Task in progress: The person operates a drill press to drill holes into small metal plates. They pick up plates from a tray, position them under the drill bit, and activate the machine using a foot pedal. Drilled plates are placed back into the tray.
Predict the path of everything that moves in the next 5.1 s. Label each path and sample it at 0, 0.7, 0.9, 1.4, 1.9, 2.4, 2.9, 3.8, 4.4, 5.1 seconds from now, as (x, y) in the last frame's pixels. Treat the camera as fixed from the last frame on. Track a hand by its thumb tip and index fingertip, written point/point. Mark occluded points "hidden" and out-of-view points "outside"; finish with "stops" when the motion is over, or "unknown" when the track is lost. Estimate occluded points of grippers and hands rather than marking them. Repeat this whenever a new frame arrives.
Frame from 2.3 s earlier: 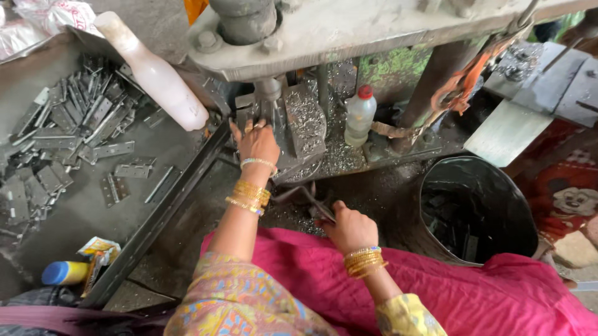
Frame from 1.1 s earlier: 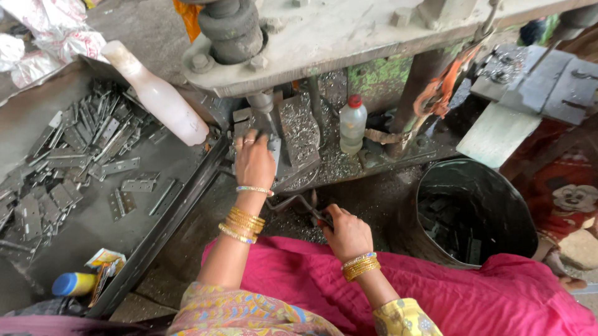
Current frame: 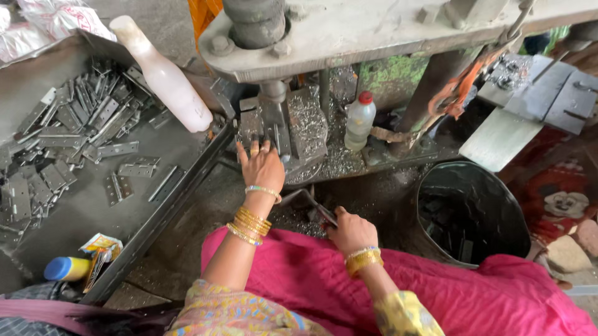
bent metal lever handle: (313, 202) (315, 200) (314, 197) (313, 202) (306, 202) (297, 204) (301, 202) (304, 199) (307, 197) (312, 204)
steel hinge plate: (270, 140) (273, 122) (273, 114) (270, 108) (269, 115) stops
steel hinge plate: (138, 167) (138, 167) (138, 167) (138, 167) (138, 167) (132, 169) (150, 180) (270, 147) (270, 141) (266, 135)
left hand: (276, 161)/(273, 156) (275, 148)/(275, 144) (272, 141)/(273, 138) (273, 133)/(273, 130) (213, 156)/(212, 151) (150, 172)/(122, 171) (149, 178)/(125, 171) (272, 169)/(273, 161) (275, 158)/(271, 153) (272, 161)/(272, 154)
right hand: (331, 233)/(342, 223) (330, 235)/(341, 224) (332, 230)/(341, 223) (331, 232)/(340, 223) (327, 213)/(331, 202) (322, 221)/(326, 214) (327, 226)/(329, 213) (326, 220)/(332, 211) (323, 224)/(333, 212) (331, 233)/(340, 223)

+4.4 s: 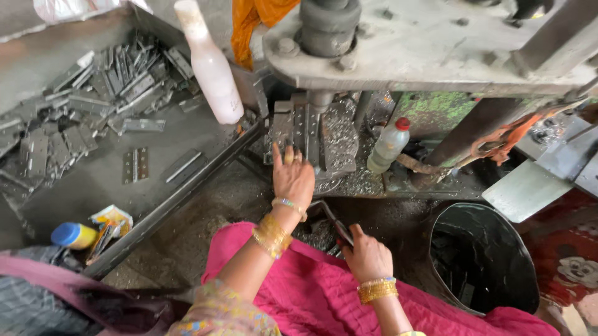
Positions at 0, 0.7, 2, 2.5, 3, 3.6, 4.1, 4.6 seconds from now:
bent metal lever handle: (329, 212) (330, 219) (331, 217) (332, 223) (332, 224) (331, 217) (331, 217) (331, 211)
steel hinge plate: (305, 149) (302, 142) (308, 123) (311, 125) (310, 124) (315, 152) (305, 159) (307, 145)
left hand: (306, 168)/(302, 161) (302, 169)/(303, 162) (302, 148)/(303, 146) (305, 142)/(306, 138) (303, 141)/(304, 136) (308, 163)/(302, 152) (307, 181)/(302, 172) (307, 160)/(306, 157)
right hand: (342, 243)/(353, 232) (344, 253)/(354, 244) (341, 249)/(355, 241) (341, 248)/(354, 244) (340, 255)/(352, 248) (342, 240)/(352, 229) (338, 246)/(352, 230) (343, 240)/(354, 233)

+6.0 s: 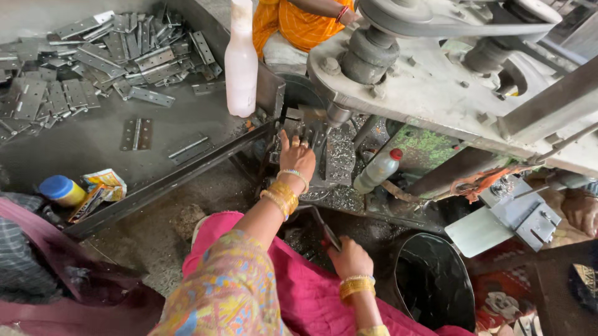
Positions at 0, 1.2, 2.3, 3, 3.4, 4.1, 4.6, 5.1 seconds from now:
steel hinge plate: (189, 148) (188, 151) (186, 140) (309, 160) (307, 144) (309, 135) (312, 132) (314, 131)
left hand: (304, 169)/(303, 164) (177, 153)/(173, 143) (177, 144)/(172, 134) (312, 177)/(309, 171) (309, 159)/(306, 154) (303, 156)/(302, 155) (302, 156)/(302, 151) (305, 153)/(305, 148)
right hand: (329, 250)/(339, 252) (329, 247)/(334, 240) (328, 251)/(335, 240) (328, 250)/(339, 239) (318, 250)/(330, 253) (324, 248)/(337, 246) (321, 251)/(337, 248) (322, 255)/(333, 248)

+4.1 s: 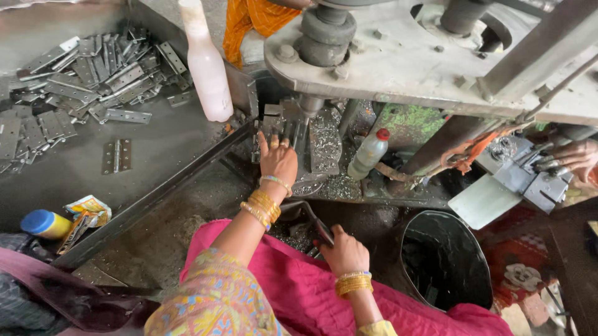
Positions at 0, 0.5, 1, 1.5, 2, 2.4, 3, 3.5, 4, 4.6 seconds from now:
steel hinge plate: (292, 133) (293, 130) (294, 128) (293, 168) (294, 140) (292, 153) (296, 137) stops
left hand: (288, 156)/(288, 155) (288, 156)/(288, 150) (290, 153)/(290, 147) (298, 182)/(289, 169) (303, 154)/(302, 144) (295, 168)/(289, 163) (293, 159)/(291, 157) (293, 153)/(291, 148) (293, 157)/(291, 151) (290, 157)/(291, 152)
right hand: (323, 247)/(337, 243) (320, 250)/(336, 245) (321, 254)/(332, 246) (325, 238)/(334, 230) (326, 240)/(334, 233) (320, 245)/(333, 238) (324, 248)/(336, 242) stops

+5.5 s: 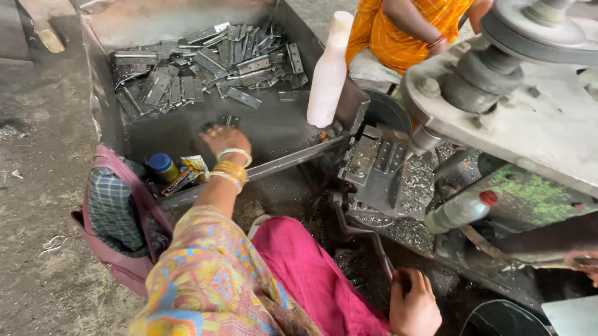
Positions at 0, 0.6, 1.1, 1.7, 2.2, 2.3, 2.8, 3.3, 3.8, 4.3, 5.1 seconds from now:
bent metal lever handle: (377, 244) (384, 253) (388, 252) (387, 222) (388, 216) (385, 216) (381, 216) (385, 239) (387, 242) (383, 247) (380, 241)
steel hinge plate: (225, 126) (238, 146) stops
folded steel hinge plate: (244, 98) (250, 95) (244, 119) stops
steel hinge plate: (292, 96) (292, 96) (293, 96) (275, 127) (277, 130) (275, 129) (280, 122) (282, 132) (277, 131) (322, 130) (400, 177)
left hand: (240, 137)/(227, 122) (259, 105)/(261, 100) (285, 104)/(287, 104) (271, 136)/(273, 132) (279, 145)/(273, 141) (275, 149)/(268, 140) (269, 138)/(267, 134) (272, 138)/(270, 137) (268, 143)/(263, 142) (307, 139)/(306, 127) (393, 184)/(381, 178)
right hand: (395, 276)/(402, 271) (404, 279)/(411, 275) (405, 275)/(414, 273) (421, 251)/(424, 238) (411, 244)/(419, 223) (409, 252)/(417, 228) (404, 239)/(400, 220) (391, 282)/(397, 246) (385, 287)/(398, 248) (383, 290)/(395, 253) (382, 283)/(396, 271)

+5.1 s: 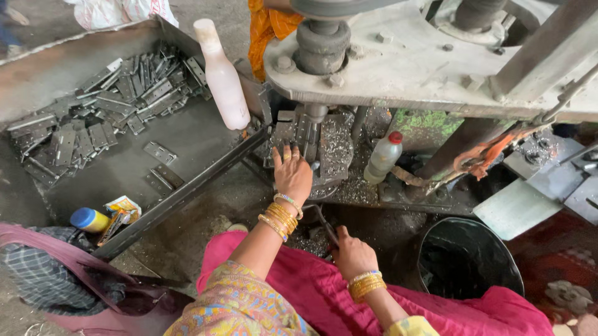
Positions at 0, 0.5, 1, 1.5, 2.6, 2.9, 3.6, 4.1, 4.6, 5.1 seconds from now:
steel hinge plate: (164, 179) (164, 179) (164, 179) (164, 179) (164, 179) (164, 179) (164, 179) (164, 179) (164, 179) (153, 188)
steel hinge plate: (303, 155) (306, 147) (303, 136) (303, 132) (301, 138) (297, 176) (304, 155) (303, 154) (304, 140) hidden
left hand: (308, 162)/(299, 161) (302, 170)/(300, 165) (299, 159)/(299, 153) (299, 153)/(300, 149) (302, 160)/(299, 151) (300, 190)/(293, 175) (303, 175)/(300, 162) (302, 174)/(299, 162) (298, 161)/(298, 157) (175, 175)/(158, 170)
right hand: (332, 252)/(342, 237) (332, 248)/(341, 242) (325, 247)/(334, 245) (325, 251)/(335, 247) (325, 240)/(337, 230) (324, 236)/(335, 225) (327, 240)/(340, 227) (334, 255)/(342, 248) (327, 239)/(339, 233) (325, 248)/(335, 235)

